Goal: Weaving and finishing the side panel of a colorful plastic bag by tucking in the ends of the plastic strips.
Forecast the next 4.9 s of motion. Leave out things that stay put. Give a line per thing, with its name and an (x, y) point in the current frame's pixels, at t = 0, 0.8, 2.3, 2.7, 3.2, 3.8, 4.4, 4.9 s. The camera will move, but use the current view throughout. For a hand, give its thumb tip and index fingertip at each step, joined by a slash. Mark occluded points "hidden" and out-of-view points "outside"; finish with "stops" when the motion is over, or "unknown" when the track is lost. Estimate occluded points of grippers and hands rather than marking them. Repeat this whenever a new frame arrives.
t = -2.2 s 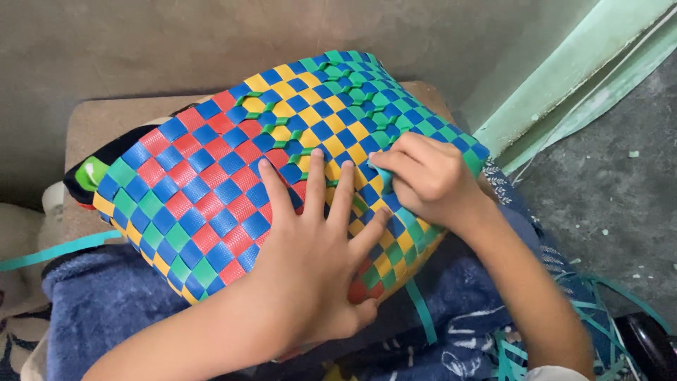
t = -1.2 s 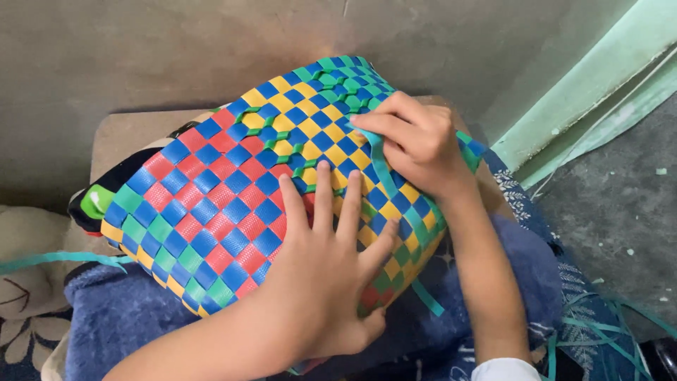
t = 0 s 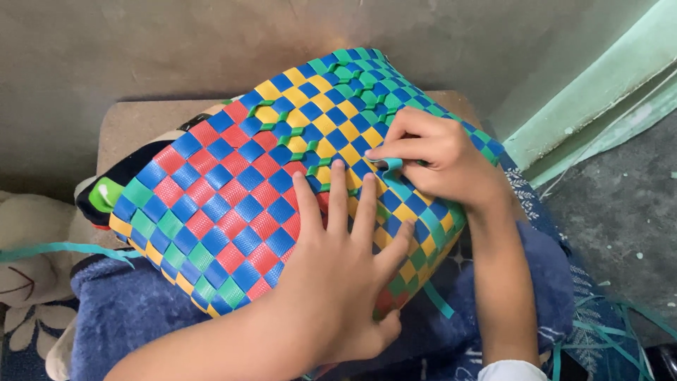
teal plastic strip: (399, 185) (396, 179) (359, 131) (403, 179) (390, 160) (401, 177) (439, 303) (448, 307)
left hand: (403, 315)/(408, 225) (404, 317)/(410, 224) (410, 309)/(416, 223) (413, 305)/(417, 222) (413, 304)/(418, 222) (412, 306)/(416, 222) (407, 308)/(416, 220) (412, 311)/(416, 225)
right hand: (397, 145)/(368, 155) (391, 139)/(366, 157) (373, 135)/(371, 136) (399, 143)/(386, 139) (385, 155)/(383, 163) (378, 161)/(375, 164) (374, 158)/(375, 164) (376, 153)/(378, 163)

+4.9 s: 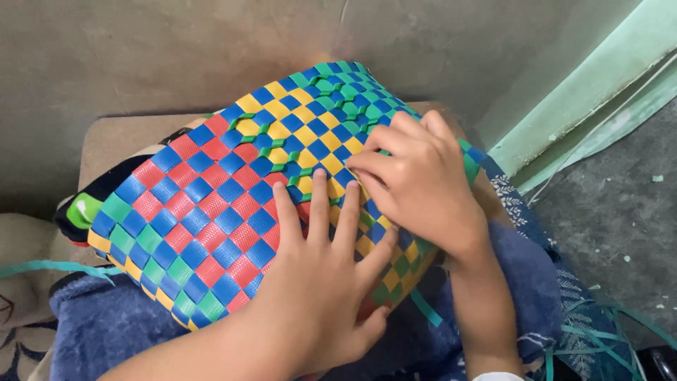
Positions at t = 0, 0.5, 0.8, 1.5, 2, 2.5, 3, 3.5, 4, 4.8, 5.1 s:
teal plastic strip: (426, 309) (429, 312) (433, 313) (439, 321) (434, 313) (429, 310) stops
right hand: (352, 159)/(355, 168) (359, 161)/(362, 174) (369, 161)/(367, 175) (359, 167)/(358, 169) (358, 159)/(362, 167) (362, 163)/(371, 176) (367, 162)/(369, 177) (365, 165)/(373, 189) (350, 160)/(356, 165) (365, 167)/(367, 178) (361, 161)/(363, 173)

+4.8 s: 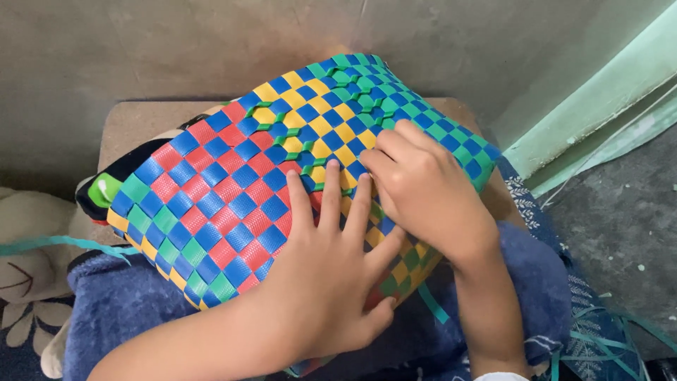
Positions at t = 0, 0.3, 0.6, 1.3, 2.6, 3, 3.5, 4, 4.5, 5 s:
colorful checkered woven plastic bag: (300, 193) (302, 190) (301, 192) (297, 190) (296, 192) (297, 193) (298, 218) (294, 214) (295, 212) (285, 209)
teal plastic strip: (434, 305) (437, 302) (436, 303) (434, 305) (429, 310) (399, 192) (397, 192) (390, 192) (397, 184) (402, 186)
left hand: (397, 305)/(403, 225) (399, 305)/(407, 222) (399, 308)/(405, 228) (401, 302)/(396, 225) (399, 303)/(404, 221) (396, 300)/(401, 219) (355, 196)/(345, 174) (347, 164)/(323, 172) (341, 161)/(313, 183) (339, 166)/(311, 184)
right hand: (377, 159)/(378, 171) (373, 153)/(375, 165) (380, 160)/(383, 175) (384, 148)/(385, 175) (376, 158)/(375, 156) (381, 156)/(368, 150) (386, 151)/(380, 173) (366, 143)/(381, 166) (364, 146)/(388, 166) (379, 158)/(415, 171)

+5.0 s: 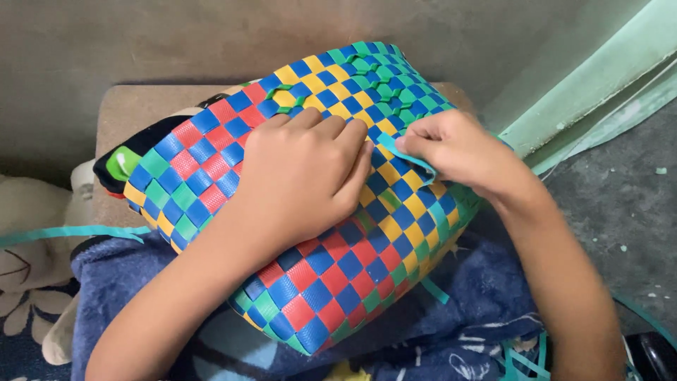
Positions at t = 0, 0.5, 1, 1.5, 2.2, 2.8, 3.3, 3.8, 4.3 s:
colorful checkered woven plastic bag: (314, 184) (312, 185) (313, 183) (315, 182) (316, 179) (321, 177) stops
teal plastic strip: (421, 165) (426, 167) (429, 155) (426, 157) (424, 165) (422, 174) (417, 133) (444, 285) (386, 140)
left hand: (369, 143)/(339, 161) (364, 153)/(339, 163) (363, 150)/(339, 154) (344, 146)/(321, 108) (348, 148)/(326, 105) stops
right hand: (398, 139)/(435, 151) (406, 142)/(411, 171) (399, 137)/(408, 159) (398, 134)/(406, 160) (403, 147)/(415, 153) (405, 139)/(393, 166) (392, 134)/(425, 135) (429, 148)/(416, 172) (401, 147)/(408, 150)

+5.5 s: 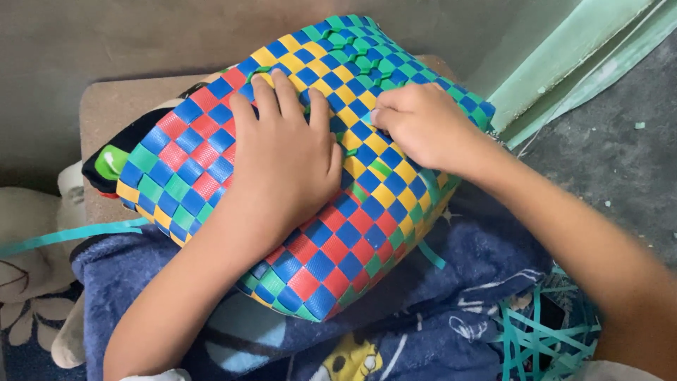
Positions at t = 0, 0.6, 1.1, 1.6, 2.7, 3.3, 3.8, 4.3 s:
teal plastic strip: (370, 117) (436, 253) (429, 250) (428, 248) (367, 111) (369, 111) (378, 114) (349, 79)
right hand: (375, 110)/(405, 131) (374, 104)/(402, 135) (385, 103)/(390, 136) (381, 92)/(392, 118) (362, 113)/(392, 117) (371, 111)/(392, 115) (366, 124)/(380, 103) (369, 145)/(356, 88)

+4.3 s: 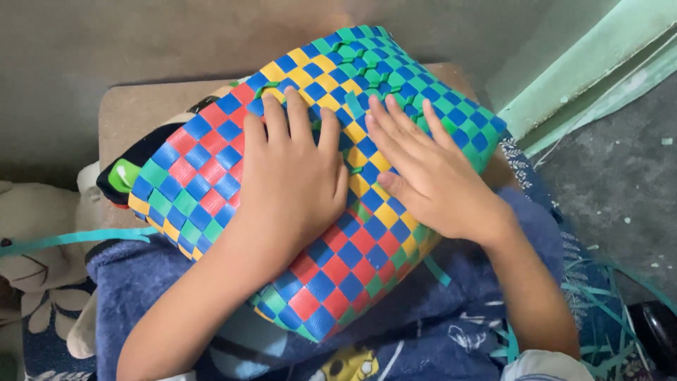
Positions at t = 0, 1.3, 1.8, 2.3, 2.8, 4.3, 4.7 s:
colorful checkered woven plastic bag: (315, 174) (309, 172) stops
teal plastic strip: (357, 107) (343, 80) (344, 93) (350, 107) (349, 108) (364, 101) (356, 95)
left hand: (344, 159)/(320, 113) (362, 172)/(330, 106) (359, 169)/(328, 105) (358, 168)/(326, 105) (360, 168)/(329, 103) (359, 168)/(328, 106) (363, 179)/(327, 104)
right hand: (374, 174)/(363, 115) (336, 102)/(353, 67) (356, 92)/(351, 95) (349, 110)/(349, 104) (352, 101)/(346, 104) (367, 112)/(356, 110) (340, 99)/(347, 112)

